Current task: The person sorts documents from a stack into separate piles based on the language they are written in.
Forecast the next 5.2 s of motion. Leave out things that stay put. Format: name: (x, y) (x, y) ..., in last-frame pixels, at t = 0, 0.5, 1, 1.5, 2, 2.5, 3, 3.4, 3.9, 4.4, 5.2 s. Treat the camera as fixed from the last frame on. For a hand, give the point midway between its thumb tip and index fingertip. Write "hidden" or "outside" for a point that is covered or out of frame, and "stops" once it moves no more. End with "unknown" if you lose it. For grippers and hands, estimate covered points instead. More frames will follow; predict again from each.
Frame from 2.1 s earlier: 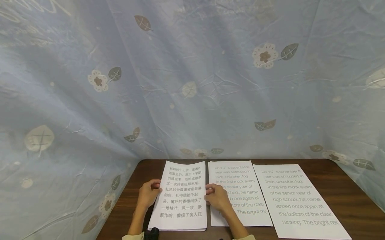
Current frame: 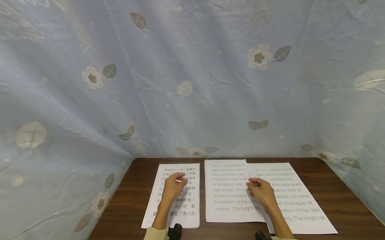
sheet with English text: (230, 189) (230, 189) (230, 189) (230, 189) (230, 189) (230, 189) (231, 188) (230, 187) (235, 186) (253, 187) (278, 191)
left hand: (186, 176) (204, 177) (208, 178) (207, 179) (207, 181) (208, 179) (207, 179) (205, 178) (209, 178) (226, 179) (248, 181)
right hand: (247, 182) (253, 183) (256, 183) (253, 184) (252, 186) (251, 184) (251, 182) (252, 181) (257, 181) (275, 182) (300, 186)

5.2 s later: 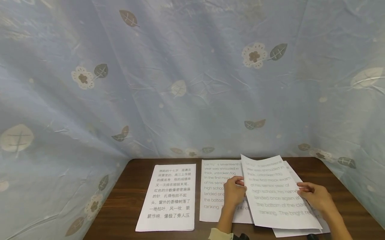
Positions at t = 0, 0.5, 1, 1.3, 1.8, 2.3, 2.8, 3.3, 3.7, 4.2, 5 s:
sheet with English text: (274, 192) (284, 193) (286, 193) stops
left hand: (244, 182) (253, 183) (256, 184) (256, 185) (251, 183) (233, 180) (217, 178) (207, 178) (202, 180) stops
right hand: (297, 186) (307, 188) (308, 188) (308, 189) (306, 186) (281, 183) (262, 184) (250, 183) (249, 185) (248, 187) (247, 184)

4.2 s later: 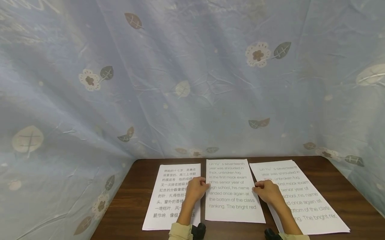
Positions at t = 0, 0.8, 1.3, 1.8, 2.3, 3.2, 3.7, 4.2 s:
sheet with English text: (231, 189) (231, 188) (232, 187) (243, 186) (254, 187) (279, 190) (286, 192) hidden
left hand: (207, 182) (207, 180) (208, 179) (217, 178) (228, 179) (250, 182) (257, 184) unknown
right hand: (253, 186) (252, 183) (253, 182) (264, 181) (277, 182) (304, 186) (310, 187) unknown

